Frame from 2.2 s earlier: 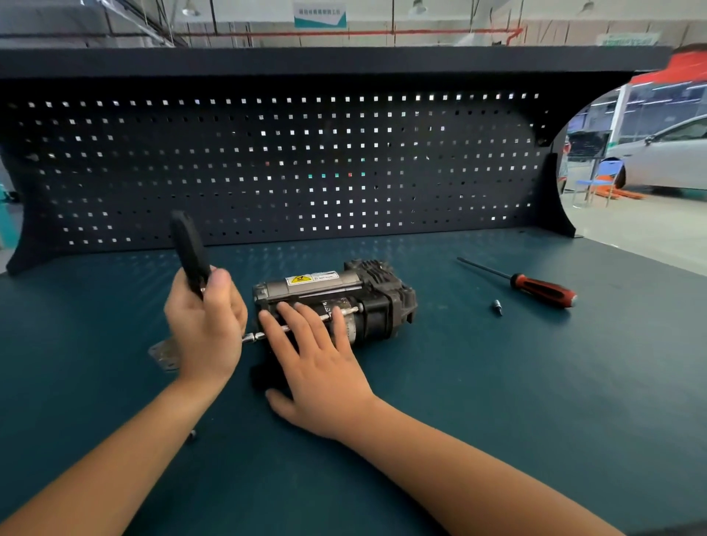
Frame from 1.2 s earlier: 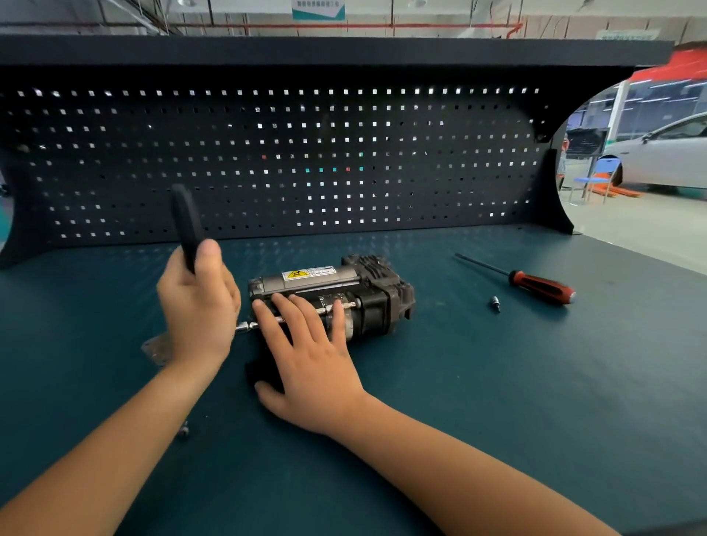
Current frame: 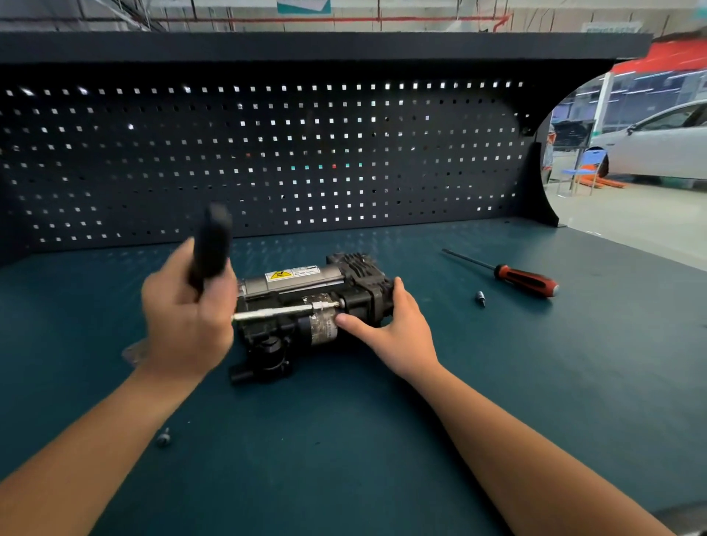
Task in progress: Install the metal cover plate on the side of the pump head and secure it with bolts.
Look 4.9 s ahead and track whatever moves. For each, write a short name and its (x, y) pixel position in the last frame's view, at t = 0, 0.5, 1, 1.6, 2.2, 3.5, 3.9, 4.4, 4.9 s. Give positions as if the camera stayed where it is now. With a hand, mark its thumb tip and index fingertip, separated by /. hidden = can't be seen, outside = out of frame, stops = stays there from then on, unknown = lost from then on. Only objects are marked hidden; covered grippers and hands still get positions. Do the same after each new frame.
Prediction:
ratchet wrench with extension bar: (212, 271) (201, 311) (185, 298) (200, 331) (201, 312) (204, 317) (198, 330) (206, 324) (205, 312)
left hand: (220, 270)/(232, 285) (182, 246)/(193, 255) (187, 270)/(188, 280) (153, 174)/(170, 197) (160, 161)/(167, 196) (175, 197)/(191, 224) (175, 221)/(210, 241) (186, 234)/(198, 240) (205, 196)/(190, 223)
right hand: (336, 317)/(395, 270) (327, 333)/(374, 264) (331, 329)/(406, 257) (329, 329)/(398, 262) (327, 329)/(391, 267) (331, 329)/(364, 273) (332, 329)/(367, 272) (255, 370)/(267, 278) (239, 359)/(252, 277)

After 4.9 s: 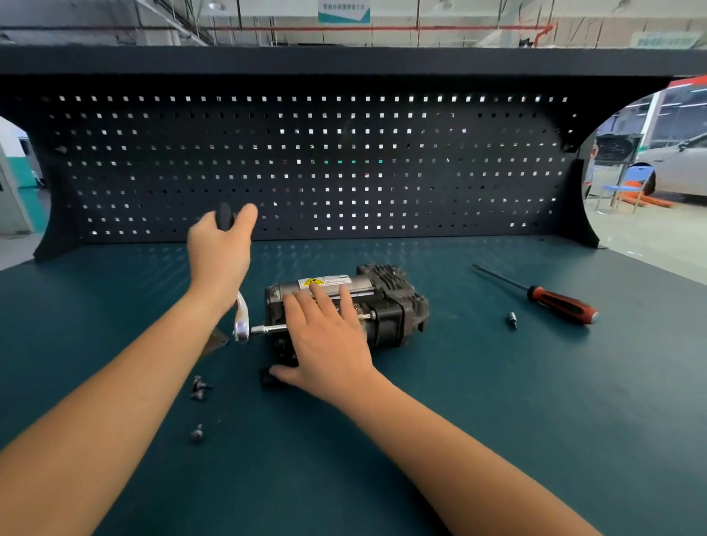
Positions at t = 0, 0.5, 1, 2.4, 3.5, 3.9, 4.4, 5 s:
ratchet wrench with extension bar: (241, 315) (249, 348) (240, 348) (224, 315) (219, 303) (228, 299) (221, 326) (228, 310)
left hand: (249, 205)/(234, 230) (234, 262)/(253, 286) (244, 286)/(241, 289) (245, 262)/(248, 290) (217, 233)/(233, 232) (196, 152)/(223, 198) (172, 207)/(196, 231) (230, 206)/(237, 226)
right hand: (269, 363)/(287, 283) (261, 359)/(289, 304) (372, 267)/(397, 237) (391, 337)/(409, 299) (382, 349)/(423, 293) (382, 352)/(421, 295) (378, 353)/(425, 295) (258, 366)/(290, 308)

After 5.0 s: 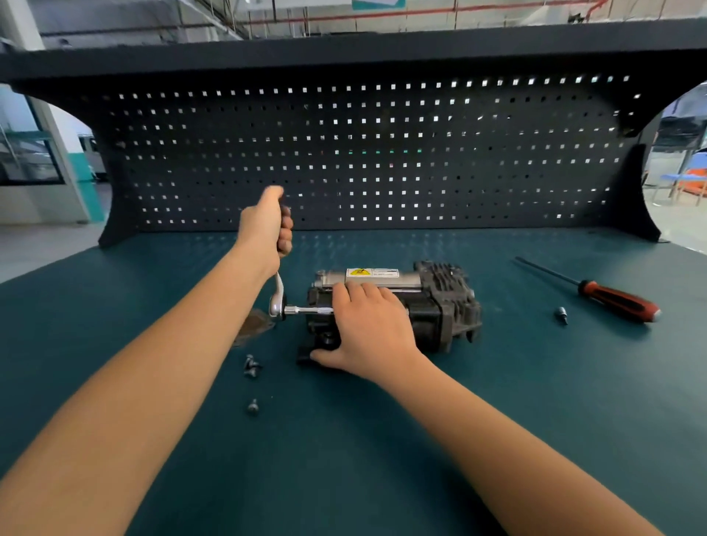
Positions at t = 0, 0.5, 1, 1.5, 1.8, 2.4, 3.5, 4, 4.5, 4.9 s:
ratchet wrench with extension bar: (277, 295) (275, 307) (287, 326) (269, 321) (272, 314) (319, 330) (297, 312) (279, 334) (277, 322) (295, 321)
air compressor pump with motor: (389, 308) (386, 304) (375, 302) (363, 301) (363, 300) (365, 300) (360, 300) stops
left hand: (279, 195)/(286, 215) (260, 188)/(265, 212) (278, 249)/(286, 300) (253, 238)/(258, 255) (260, 192)/(249, 218) (334, 212)/(329, 271) (322, 199)/(305, 249) (234, 226)/(244, 237) (257, 222)/(245, 241) (334, 235)/(305, 252)
right hand: (306, 349)/(336, 295) (288, 339)/(321, 275) (302, 339)/(310, 287) (298, 364)/(314, 298) (300, 357)/(314, 295) (304, 353)/(311, 297) (305, 360)/(305, 292) (306, 362)/(301, 284) (304, 355)/(306, 295) (305, 353)/(306, 296)

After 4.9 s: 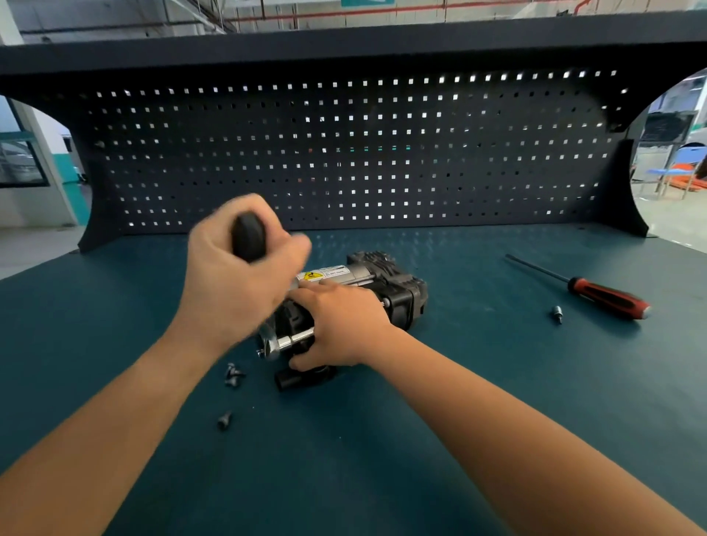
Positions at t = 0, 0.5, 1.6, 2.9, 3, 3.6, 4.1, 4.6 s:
ratchet wrench with extension bar: (266, 333) (255, 315) (256, 331) (251, 342) (247, 345) (257, 404) (224, 356) (249, 328)
left hand: (309, 238)/(276, 258) (231, 166)/(232, 211) (261, 200)/(237, 244) (223, 216)/(223, 255) (197, 224)/(204, 261) (264, 285)/(267, 303) (162, 220)/(168, 262) (219, 188)/(211, 232)
right hand: (288, 361)/(290, 300) (285, 358)/(284, 299) (282, 354)/(288, 298) (294, 357)/(313, 295) (291, 356)/(311, 293) (386, 307)/(399, 300) (416, 301)/(414, 287) (388, 309)/(405, 291)

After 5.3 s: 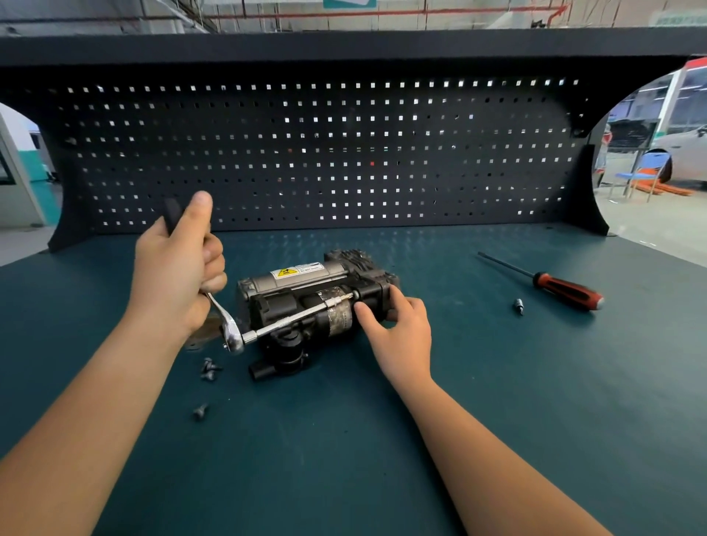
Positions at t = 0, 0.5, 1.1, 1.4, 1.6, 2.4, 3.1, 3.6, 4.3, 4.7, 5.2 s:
ratchet wrench with extension bar: (229, 325) (227, 316) (233, 326) (233, 305) (231, 305) (232, 301) (230, 312) (229, 313) (228, 316) (231, 323) (229, 315)
left hand: (199, 190)/(195, 229) (196, 195)/(197, 229) (207, 208)/(192, 240) (229, 189)/(202, 213) (230, 194)/(203, 220) (195, 171)/(222, 207) (213, 168)/(194, 205) (219, 184)/(196, 221) (216, 173)/(201, 232) (207, 234)/(200, 260) (211, 203)/(196, 222)
right hand: (359, 300)/(378, 288) (347, 308)/(380, 277) (309, 345)/(391, 271) (303, 344)/(394, 269) (301, 343)/(391, 270) (250, 358)/(252, 281) (256, 350)/(244, 280) (258, 340)/(257, 294) (254, 342)/(258, 295) (251, 378)/(243, 279) (261, 370)/(239, 279)

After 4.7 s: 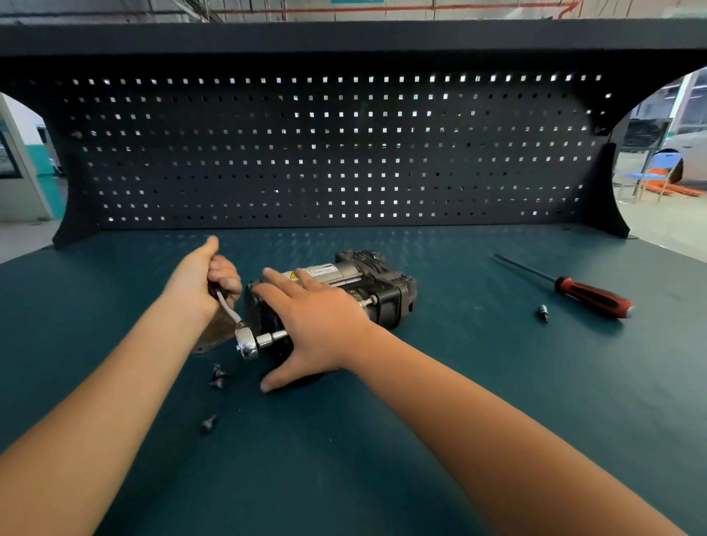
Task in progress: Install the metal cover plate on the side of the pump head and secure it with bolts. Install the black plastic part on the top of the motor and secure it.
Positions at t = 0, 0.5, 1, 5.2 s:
air compressor pump with motor: (334, 303) (332, 303) (329, 303) (354, 331)
left hand: (217, 233)/(210, 261) (222, 201)/(207, 221) (254, 180)/(221, 228) unknown
right hand: (263, 388)/(255, 281) (273, 379)/(250, 281) (273, 376)/(250, 285) (398, 385)/(360, 300)

